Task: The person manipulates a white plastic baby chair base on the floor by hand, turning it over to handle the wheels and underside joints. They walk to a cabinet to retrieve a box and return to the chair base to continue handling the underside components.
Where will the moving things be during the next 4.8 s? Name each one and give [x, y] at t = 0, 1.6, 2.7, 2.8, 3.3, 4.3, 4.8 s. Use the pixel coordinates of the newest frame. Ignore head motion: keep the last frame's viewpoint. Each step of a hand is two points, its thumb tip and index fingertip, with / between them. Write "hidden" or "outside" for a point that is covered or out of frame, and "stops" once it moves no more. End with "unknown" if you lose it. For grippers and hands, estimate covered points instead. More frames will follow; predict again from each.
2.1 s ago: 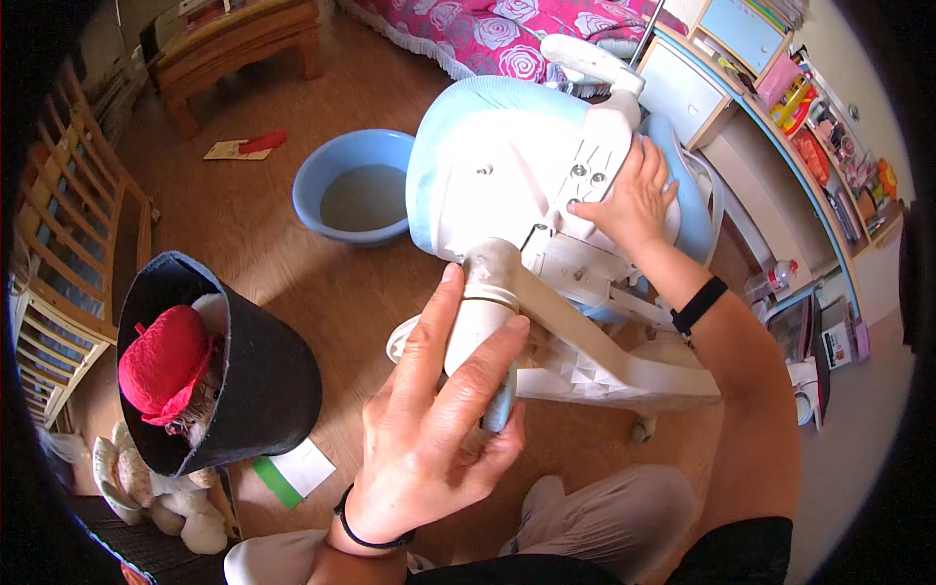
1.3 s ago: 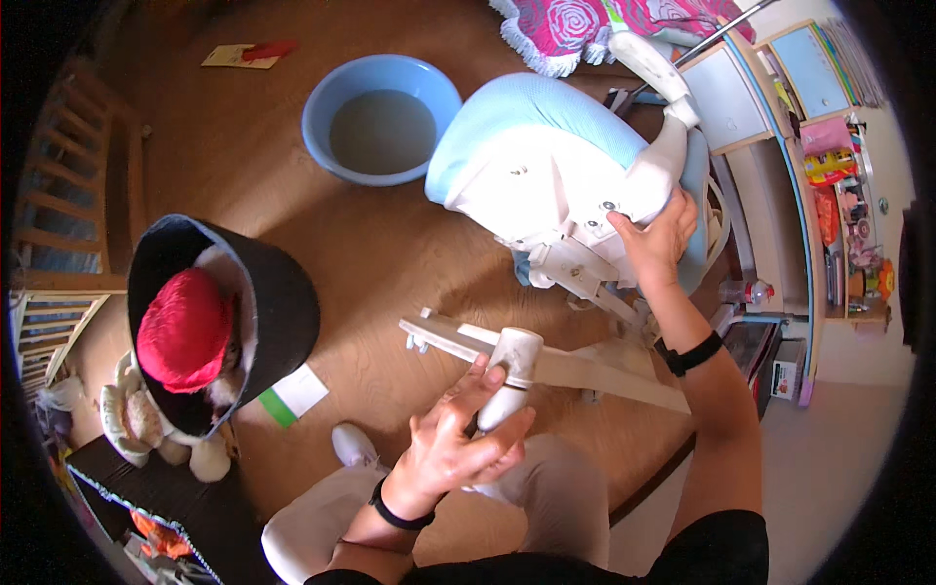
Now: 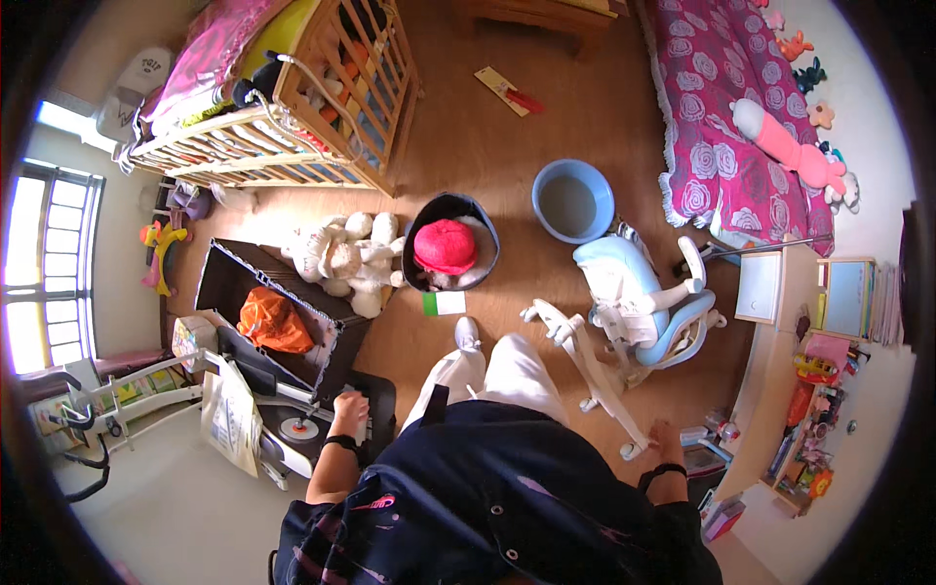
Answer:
left hand: [367, 392]/[367, 390] [392, 144]/[389, 141] [604, 24]/[604, 24] [622, 8]/[620, 8] outside outside outside
right hand: [658, 424]/[658, 425] [668, 208]/[667, 212] [722, 82]/[722, 85] [743, 81]/[743, 82] [738, 34]/[740, 35] outside outside

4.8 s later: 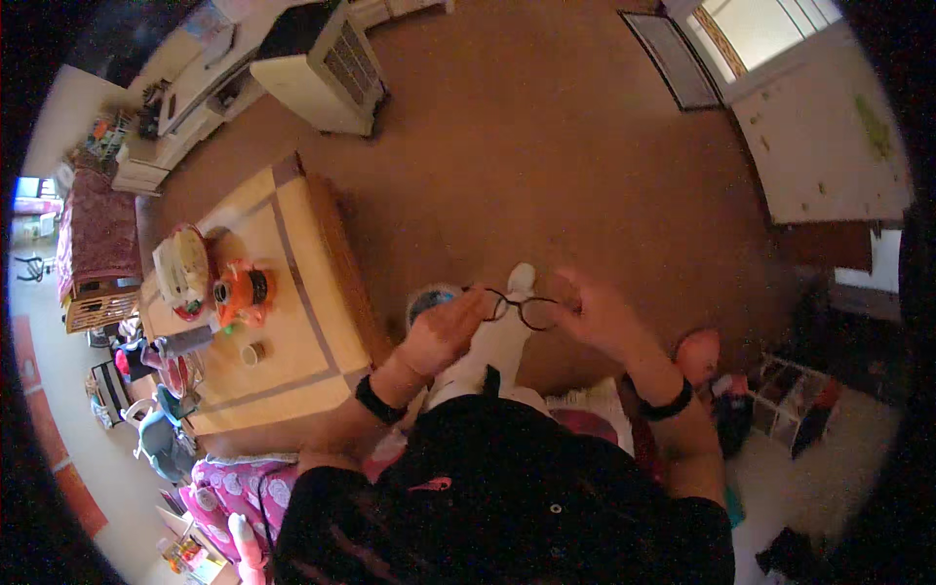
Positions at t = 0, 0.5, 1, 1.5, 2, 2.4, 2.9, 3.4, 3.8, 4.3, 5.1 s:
black-framed eyeglasses: [521, 309] outside outside hidden hidden hidden hidden hidden hidden hidden hidden
left hand: [467, 326]/[483, 303] outside outside unknown
right hand: [562, 303]/[559, 269] [623, 6]/[617, 12] outside unknown

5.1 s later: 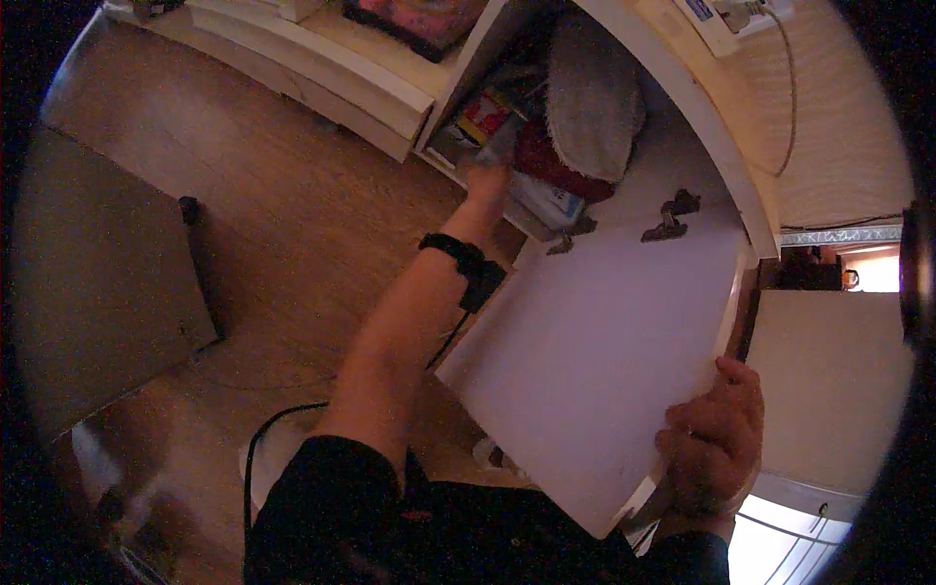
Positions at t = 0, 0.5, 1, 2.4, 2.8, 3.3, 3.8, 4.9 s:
white cabinet door: [600, 366] [601, 379] [594, 378] [548, 324] [544, 181] [532, 108] hidden hidden
white and blue plastic mask box: [538, 193] [545, 195] [532, 189] [356, 188] [287, 207] [343, 189] [504, 235] hidden
left hand: [509, 155]/[485, 155] [521, 146]/[521, 154] [515, 159]/[505, 168] [281, 169]/[305, 152] [219, 237]/[235, 185] [265, 214]/[287, 173] [372, 224]/[421, 178] unknown
right hand: [655, 443]/[675, 451] [648, 457]/[669, 466] [649, 453]/[664, 454] [650, 312]/[658, 286] [629, 149]/[644, 106] [584, 182]/[580, 135] [712, 220]/[646, 181] unknown

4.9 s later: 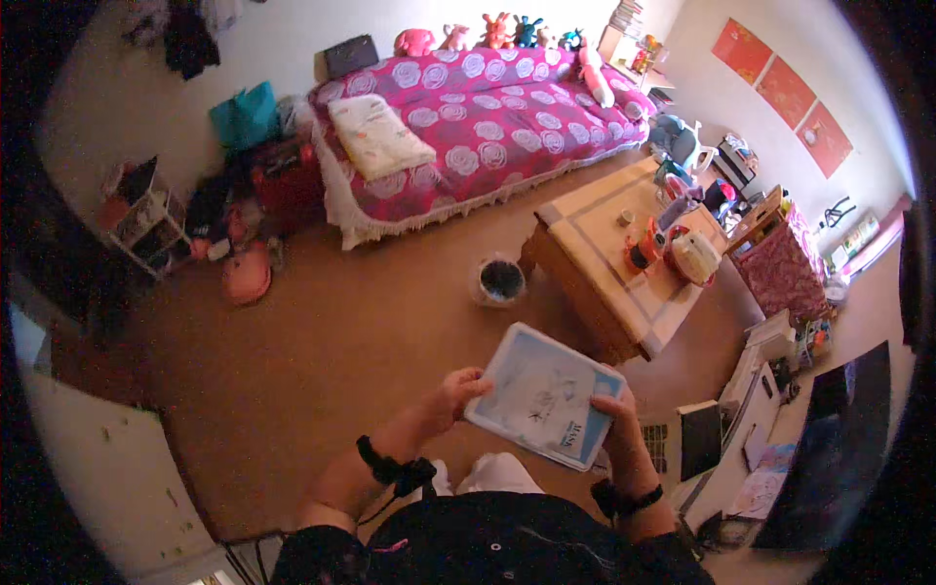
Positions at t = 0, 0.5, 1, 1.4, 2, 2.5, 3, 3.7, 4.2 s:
white and blue plastic mask box: [544, 395] [506, 364] [457, 159] [528, 138] [592, 114] [656, 127] [662, 126] [702, 144] [711, 153]
left hand: [495, 385]/[507, 383] [476, 372]/[478, 353] [440, 155]/[444, 158] [507, 129]/[510, 135] [580, 103]/[580, 107] [645, 116]/[645, 122] [656, 116]/[654, 121] [695, 135]/[695, 141] [706, 144]/[704, 149]
right hand: [598, 401]/[599, 371] [582, 334]/[573, 326] [575, 174]/[574, 178] [634, 173]/[635, 177] [679, 163]/[682, 163] [711, 152]/[713, 155] [720, 149]/[723, 153] [738, 161]/[740, 164] [755, 173]/[755, 173]

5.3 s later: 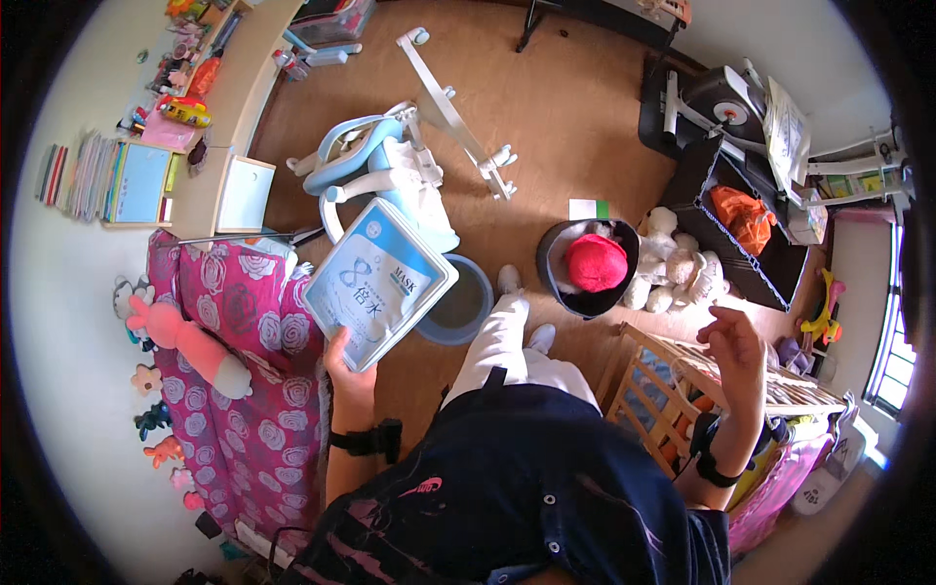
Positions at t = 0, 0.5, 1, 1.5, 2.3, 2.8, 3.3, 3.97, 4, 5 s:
white and blue plastic mask box: [377, 284] [357, 199] [390, 153] [491, 44] [494, 61] [514, 84] [528, 136] [535, 180] [527, 180] [539, 191]
left hand: [343, 334]/[342, 308] [343, 257]/[322, 232] [372, 194]/[370, 185] [489, 61]/[477, 71] [524, 66]/[510, 88] [544, 84]/[534, 100] [547, 141]/[540, 157] [556, 192]/[548, 203] [549, 193]/[541, 203] [557, 196]/[558, 198]
right hand: [716, 335]/[712, 312] [699, 188]/[689, 170] [666, 28]/[653, 20] outside [468, 32]/[455, 48] [491, 60]/[469, 84] [517, 119]/[504, 133] [523, 171]/[517, 180] [518, 171]/[511, 178] [527, 184]/[513, 187]

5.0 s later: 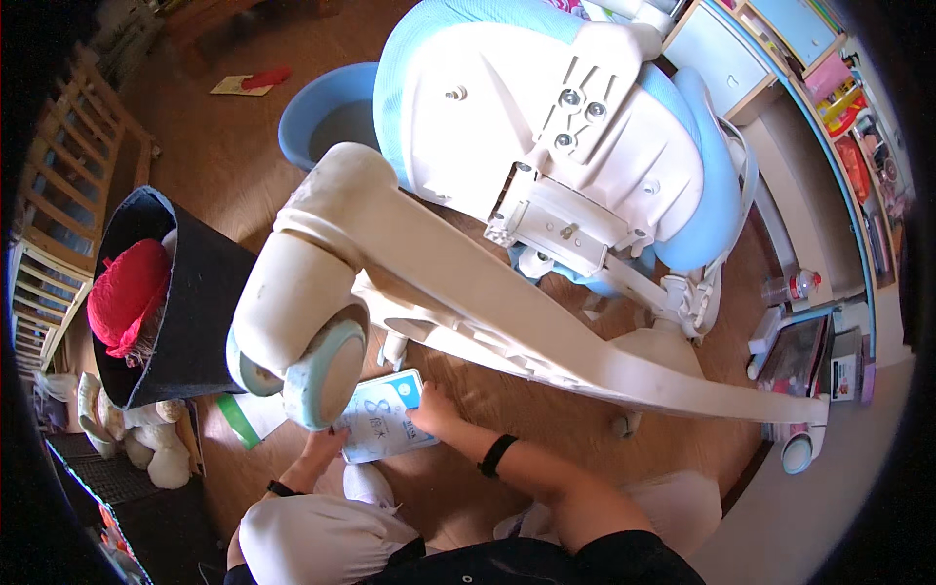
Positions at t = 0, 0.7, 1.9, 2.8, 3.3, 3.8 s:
white and blue plastic mask box: [383, 415] [381, 416] [413, 422] [352, 440] [375, 428] [393, 408]
left hand: [348, 429]/[347, 427] [337, 430]/[329, 437] [338, 424]/[339, 428] [339, 428]/[337, 424] [347, 421]/[339, 408] [358, 400]/[348, 372]
right hand: [409, 411]/[428, 388] [413, 401]/[427, 395] [416, 400]/[430, 404] [416, 400]/[428, 401] [421, 405]/[436, 398] [457, 474]/[457, 465]

